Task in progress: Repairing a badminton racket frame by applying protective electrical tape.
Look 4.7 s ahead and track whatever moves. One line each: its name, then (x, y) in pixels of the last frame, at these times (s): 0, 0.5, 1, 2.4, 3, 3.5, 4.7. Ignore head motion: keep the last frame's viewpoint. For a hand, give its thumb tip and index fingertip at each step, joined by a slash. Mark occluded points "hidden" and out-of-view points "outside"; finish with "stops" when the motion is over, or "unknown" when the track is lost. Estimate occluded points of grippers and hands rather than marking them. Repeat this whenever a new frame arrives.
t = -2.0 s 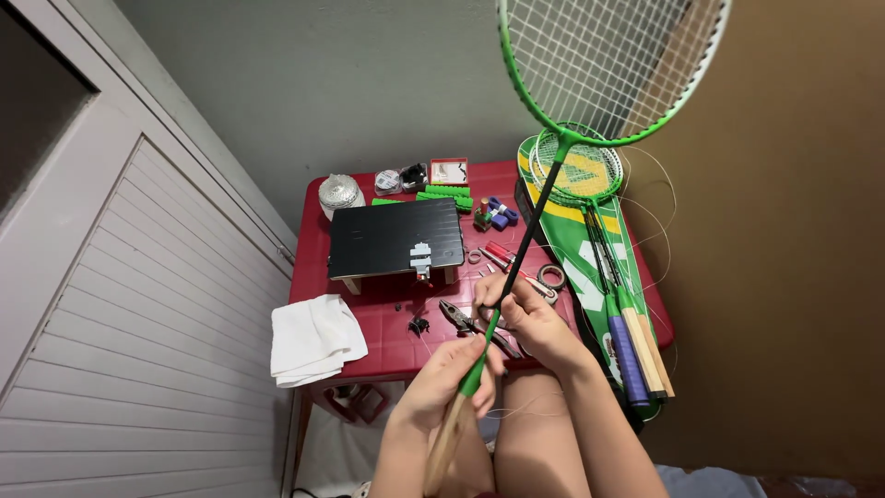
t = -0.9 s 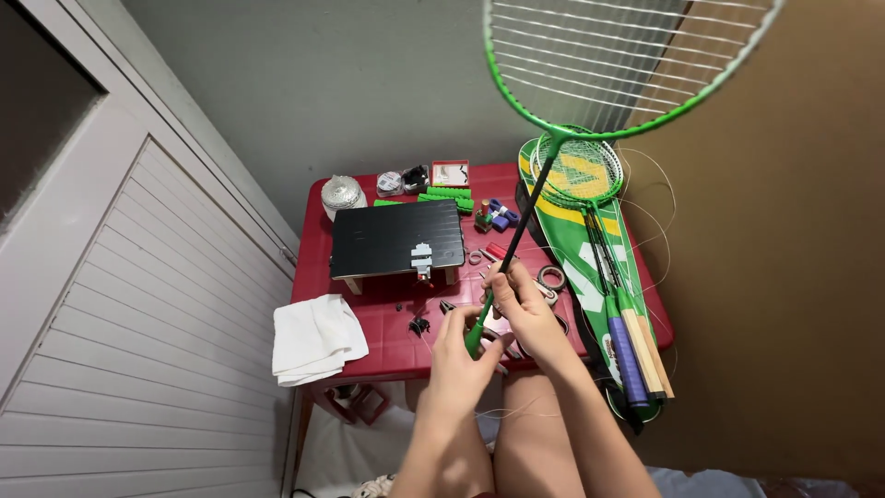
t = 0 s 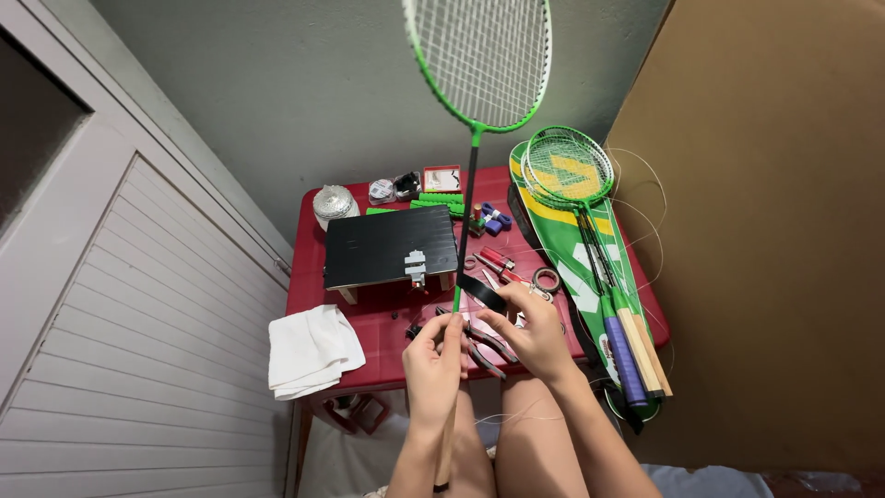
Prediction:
green badminton racket with black shaft and wooden handle: (470, 191) (488, 194) (510, 194) (514, 192) (530, 194) (542, 194) (464, 173)
black electrical tape roll: (483, 293) (495, 305) (455, 292) hidden (498, 307) hidden (479, 292)
left hand: (458, 321)/(468, 321) (457, 326)/(475, 341) (468, 327)/(472, 326) (475, 339)/(461, 320) (479, 346)/(510, 348) (485, 346)/(460, 320) (448, 323)/(465, 329)
right hand: (479, 317)/(490, 301) (489, 319)/(490, 310) (504, 290)/(487, 269) (484, 291)/(484, 289) (508, 288)/(489, 296) (489, 281)/(484, 286) (479, 316)/(486, 298)

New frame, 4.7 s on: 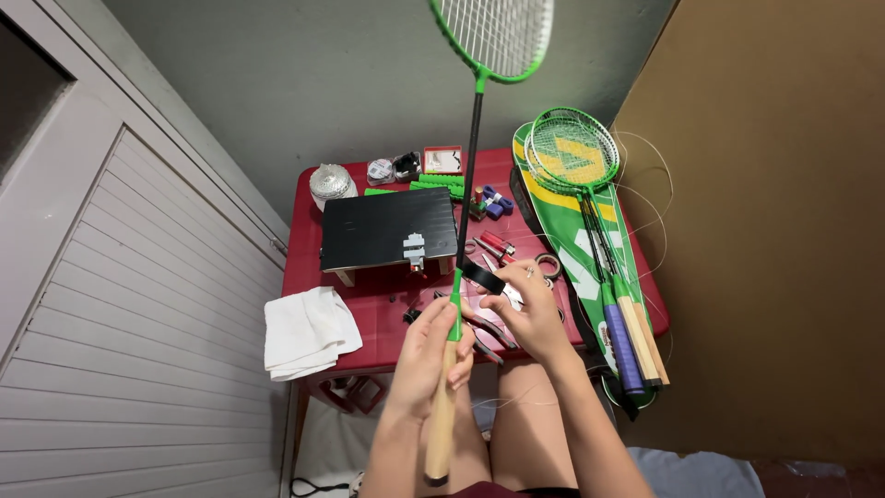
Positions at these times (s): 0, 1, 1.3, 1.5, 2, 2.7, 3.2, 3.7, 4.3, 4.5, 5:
green badminton racket with black shaft and wooden handle: (472, 155) (515, 188) (510, 183) (511, 183) (498, 177) (542, 165) (537, 151) (536, 154) (572, 153) (574, 144) (560, 145)
black electrical tape roll: (483, 278) (487, 294) (482, 293) (481, 299) (484, 300) (494, 293) (502, 288) (489, 288) hidden hidden hidden
left hand: (450, 310)/(467, 315) (461, 326)/(474, 323) (490, 336)/(470, 329) (481, 329)/(466, 321) (466, 325)/(482, 330) (476, 322)/(458, 306) (478, 334)/(491, 321) (464, 329)/(518, 350) (481, 320)/(446, 278) (482, 322)/(465, 301) (472, 330)/(522, 351)
right hand: (482, 303)/(489, 284) (486, 266)/(475, 269) (489, 260)/(476, 262) (493, 270)/(473, 278) (484, 283)/(461, 268) (489, 271)/(479, 259) (509, 280)/(486, 249) (501, 290)/(483, 272) (498, 258)/(496, 246) (507, 264)/(503, 244) (511, 267)/(506, 264)

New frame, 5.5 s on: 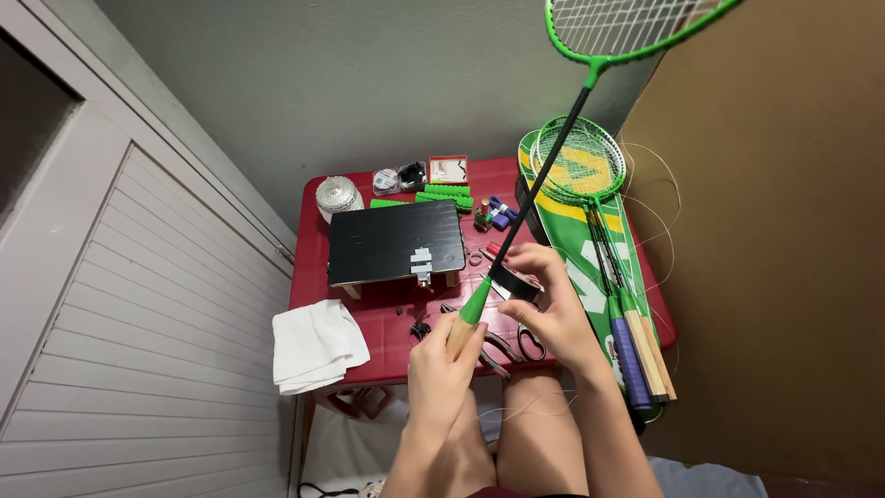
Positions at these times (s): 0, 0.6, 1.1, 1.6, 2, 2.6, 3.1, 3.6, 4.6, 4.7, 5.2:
green badminton racket with black shaft and wooden handle: (556, 149) (524, 147) (502, 153) (498, 160) (544, 173) (555, 181) (565, 177) (573, 163) (537, 151) (546, 153) (505, 180)
black electrical tape roll: (514, 284) (507, 285) (501, 273) (477, 278) (494, 285) (501, 292) (511, 295) (506, 293) (495, 289) (500, 295) (477, 292)
left hand: (483, 326)/(471, 319) (475, 328)/(472, 314) (463, 315)/(488, 312) (473, 331)/(468, 312) (468, 331)/(462, 314) (441, 328)/(456, 339) (444, 332)/(469, 358) (453, 338)/(489, 372) (465, 344)/(500, 360) (463, 344)/(500, 371) (455, 335)/(466, 354)
right hand: (499, 302)/(514, 263) (506, 311)/(512, 298) (501, 297)/(503, 268) (505, 277)/(488, 270) (489, 265)/(479, 263) (493, 298)/(476, 266) (500, 305)/(482, 280) (502, 314)/(486, 305) (510, 301)/(482, 278) (509, 306)/(484, 290) (483, 291)/(468, 282)

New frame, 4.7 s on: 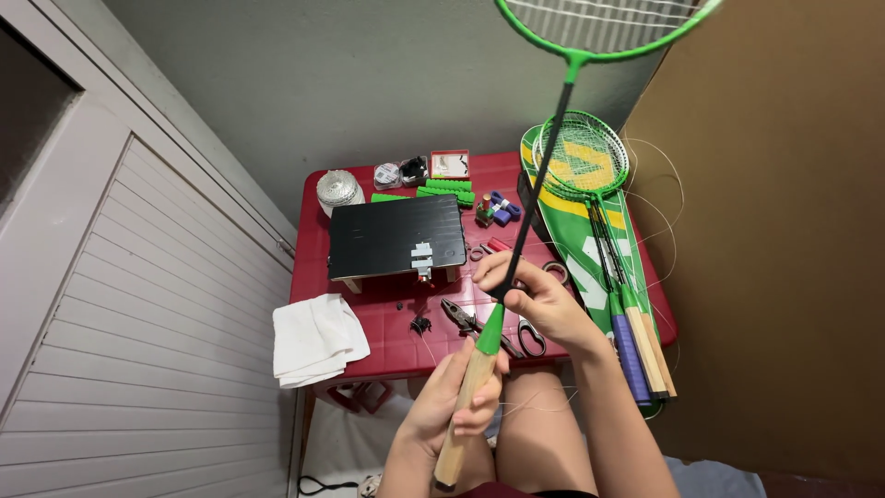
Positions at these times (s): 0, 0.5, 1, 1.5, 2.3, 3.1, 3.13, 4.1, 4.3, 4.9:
green badminton racket with black shaft and wooden handle: (549, 149) (508, 177) (496, 183) (521, 196) (514, 201) (497, 204) (496, 204) (488, 220) (489, 213) (462, 172)
black electrical tape roll: (502, 290) (478, 288) (477, 283) (501, 286) (493, 283) (477, 284) (477, 284) (468, 295) stops
black-handled scissors: (521, 315) (521, 315) (521, 315) (530, 318) (503, 350) (481, 346) (481, 346) (472, 344) (473, 342) (535, 322)
left hand: (464, 339)/(501, 366) (456, 330)/(467, 349) (451, 309)/(447, 315) (481, 309)/(474, 314) (479, 306)/(474, 311) (470, 309)/(466, 322) (470, 309)/(466, 322) (465, 311)/(460, 325) (464, 310)/(459, 322) (448, 323)/(475, 335)
right hand: (510, 301)/(486, 285) (485, 287)/(470, 278) (532, 328)/(545, 311) (528, 339)/(552, 328) (525, 362)/(491, 398) (489, 356)/(469, 387) (487, 356)/(468, 387) (477, 348)/(470, 379) (478, 351)/(474, 380) (547, 346)/(562, 333)

